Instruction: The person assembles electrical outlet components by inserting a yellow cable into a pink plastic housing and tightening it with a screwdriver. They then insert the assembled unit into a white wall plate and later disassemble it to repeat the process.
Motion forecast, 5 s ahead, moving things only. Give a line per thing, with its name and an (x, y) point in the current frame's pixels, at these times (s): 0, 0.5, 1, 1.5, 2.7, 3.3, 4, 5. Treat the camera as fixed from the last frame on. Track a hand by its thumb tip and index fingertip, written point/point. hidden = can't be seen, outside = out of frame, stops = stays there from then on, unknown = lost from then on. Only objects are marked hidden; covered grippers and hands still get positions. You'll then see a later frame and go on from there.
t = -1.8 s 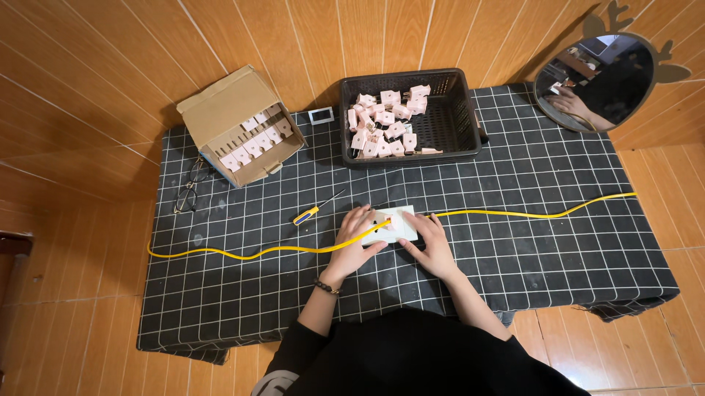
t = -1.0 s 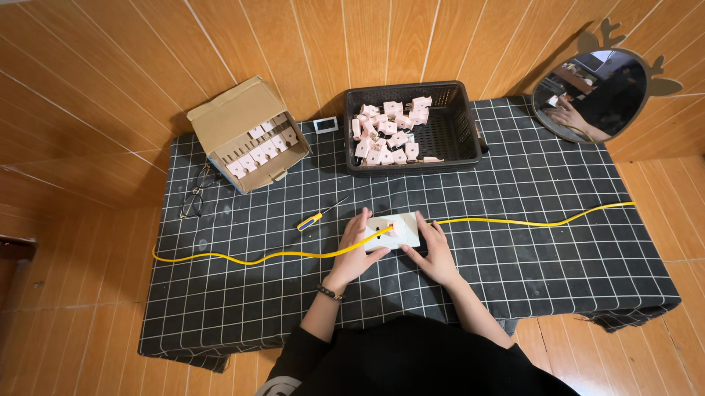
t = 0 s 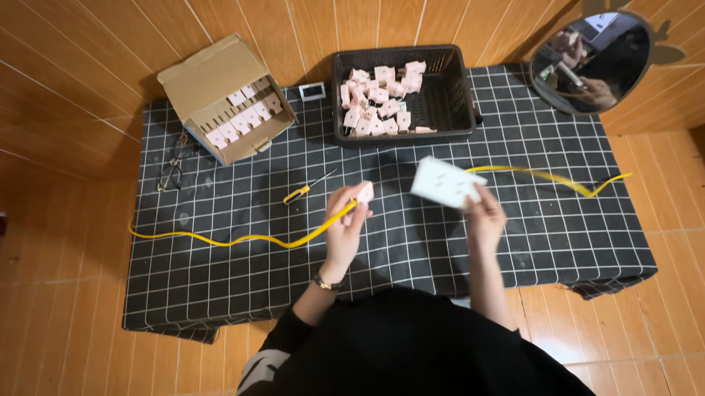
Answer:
white wall socket plate: (447, 183) (520, 175) stops
yellow plug cable: (245, 238) (237, 232) (246, 224) (250, 215) stops
yellow-handled screwdriver: (304, 190) (304, 190) (304, 190) (305, 188) (344, 202) (347, 200) (353, 207) (352, 203)
pink plug housing: (363, 192) (372, 195) (375, 192) (386, 186) (382, 187) (379, 190) (384, 188) (384, 187)
left hand: (368, 205)/(363, 189) (350, 201)/(362, 191) (369, 203)/(373, 193) (300, 196)/(303, 180) (344, 208)/(355, 198) (347, 201)/(346, 200) (354, 215)/(354, 204) (352, 208)/(352, 204)
right hand: (464, 197)/(475, 183) (507, 189)/(543, 180) (377, 186)/(367, 190) (391, 179)/(378, 168) (385, 182)/(375, 171) (381, 187)/(374, 173) (390, 180)/(373, 174) (385, 183)/(376, 170)

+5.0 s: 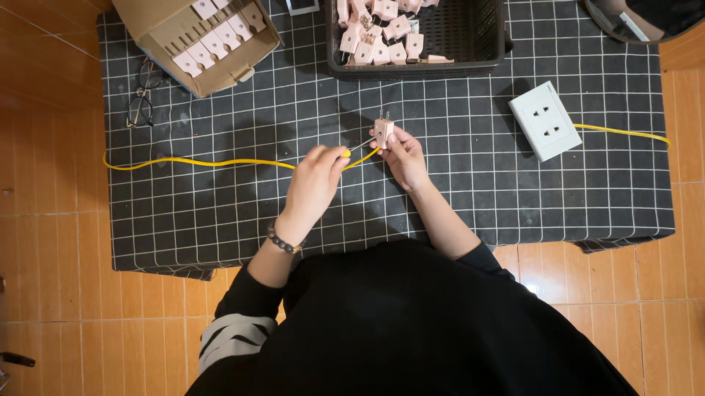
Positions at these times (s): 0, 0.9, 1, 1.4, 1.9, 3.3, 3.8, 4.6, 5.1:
yellow-handled screwdriver: (345, 153) (335, 150) (334, 154) (333, 153) (329, 152) (333, 150) (333, 148) (330, 149) (338, 158)
left hand: (345, 158)/(345, 153) (330, 145)/(333, 145) (332, 147)/(333, 148) (330, 148)/(334, 143) (327, 149)/(334, 141) (334, 140)/(337, 141) (337, 149)/(341, 130) (333, 148)/(335, 138) (342, 153)/(341, 150)

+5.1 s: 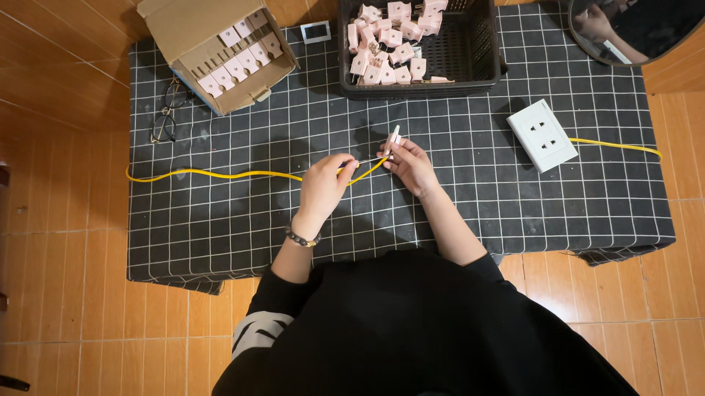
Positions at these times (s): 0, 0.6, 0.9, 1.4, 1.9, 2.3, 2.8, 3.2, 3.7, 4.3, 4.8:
yellow-handled screwdriver: (352, 164) (355, 170) (358, 179) (343, 183) (351, 188) (358, 197) (356, 189) (342, 166) stops
pink plug housing: (393, 144) (393, 142) (394, 143) (416, 131) (437, 120) stops
left hand: (355, 161)/(354, 158) (366, 176)/(355, 161) (357, 179)/(358, 170) (346, 182)/(344, 171) (353, 191)/(352, 179) (357, 198)/(358, 189) (355, 191)/(354, 183) (343, 170)/(343, 162) (344, 170)/(344, 167) (342, 167)/(344, 169) (338, 168)/(342, 154)
right hand: (389, 138)/(383, 135) (395, 131)/(383, 131) (394, 133)/(387, 129) (388, 144)/(395, 119) (408, 141)/(399, 137) (380, 136)/(378, 129) (388, 136)/(386, 123) (387, 137)/(386, 128) (384, 139)/(382, 131) (381, 141)/(380, 133) (378, 142)/(378, 134)

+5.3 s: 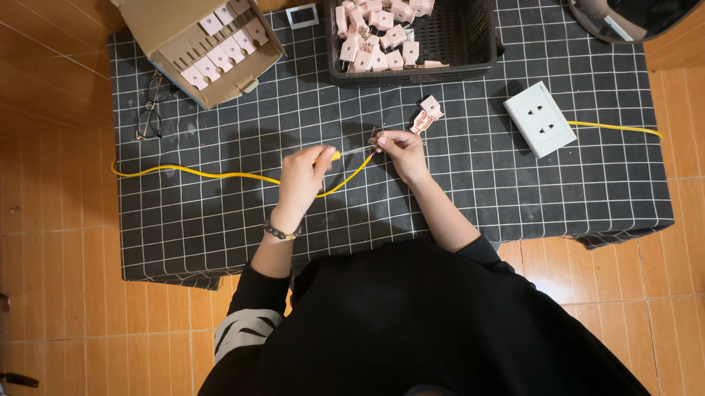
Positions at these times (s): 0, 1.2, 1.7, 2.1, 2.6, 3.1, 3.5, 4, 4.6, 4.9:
yellow-handled screwdriver: (334, 156) (348, 177) (351, 179) (355, 182) (356, 179) (332, 160) stops
metal plug prong: hidden (375, 146) (396, 160) (397, 126) stops
metal plug prong: hidden hidden (377, 137) (382, 148) (387, 149) (380, 149) (382, 149) (382, 150) stops
left hand: (333, 152)/(335, 150) (355, 176)/(354, 166) (358, 179)/(357, 169) (359, 183)/(358, 173) (359, 184)/(359, 172) (332, 167)/(335, 156) (331, 170)/(337, 158) (332, 171)/(338, 160) (334, 162)/(332, 167) (334, 159)/(333, 162)
right hand: (372, 131)/(373, 124) (380, 133)/(380, 128) (382, 142)/(388, 133) (383, 138)/(374, 133) (385, 136)/(376, 135) (381, 141)/(377, 137) (380, 141)/(375, 135) stops

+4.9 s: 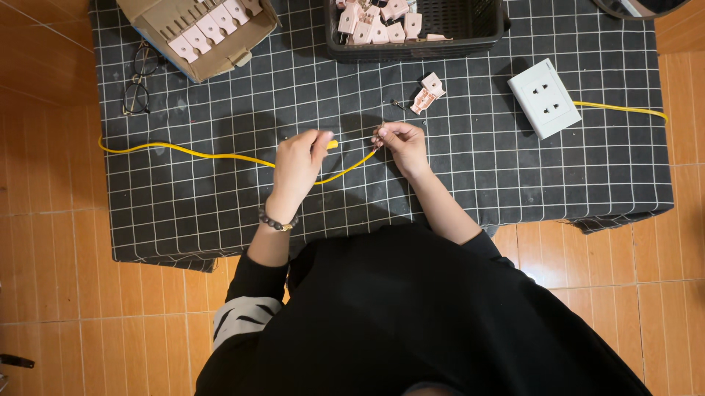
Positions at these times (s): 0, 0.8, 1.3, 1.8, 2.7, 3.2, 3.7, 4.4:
yellow-handled screwdriver: (332, 144) (329, 145) (357, 170) (363, 177) (324, 141) stops
pink plug housing: (433, 85) (433, 85) (433, 85) (433, 85) (433, 85) (433, 85) (432, 89) (472, 103)
metal plug prong: (378, 134) (380, 128) (389, 149) (411, 142) (383, 164) (372, 166) (364, 167) (362, 172)
left hand: (330, 138)/(329, 141) (338, 147)/(328, 153) (358, 170)/(360, 160) (363, 179)/(366, 171) (375, 168)/(382, 155) (366, 166)/(369, 163) (357, 166)/(360, 164) (353, 174)/(356, 170)
right hand: (374, 123)/(373, 118) (380, 117)/(378, 115) (387, 136)/(381, 138) (413, 130)/(413, 129) (379, 158)/(380, 151) (414, 113)/(411, 106) (426, 102)/(426, 80) (463, 108)/(475, 83)

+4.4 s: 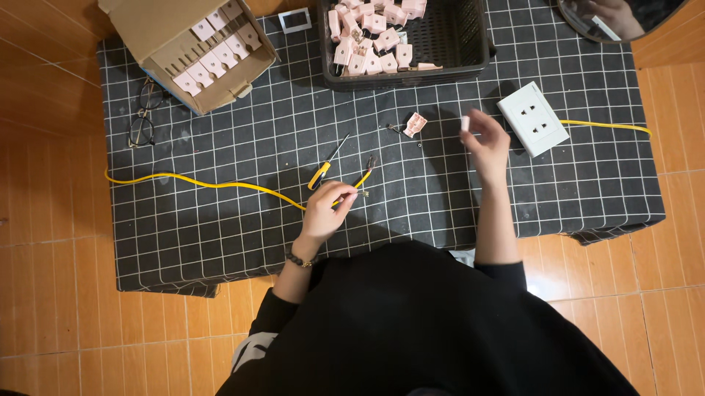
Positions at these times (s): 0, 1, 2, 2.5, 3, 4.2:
yellow-handled screwdriver: (325, 167) (325, 167) (325, 167) (325, 167) (326, 166) (351, 204)
pink plug housing: (466, 124) (384, 188) (387, 193) (393, 194) (404, 179) (407, 175)
metal plug prong: (363, 194) (371, 189) (376, 189) (381, 190) (397, 169) (393, 166)
left hand: (354, 196)/(357, 192) (358, 188)/(362, 190) (363, 186)/(369, 189) (370, 187)/(375, 186) (321, 176)/(314, 152) (352, 210)/(350, 198)
right hand: (458, 129)/(468, 106) (375, 195)/(365, 189) (376, 194)/(367, 191) (381, 195)/(373, 193) (398, 176)/(390, 173) (396, 179)/(396, 168)

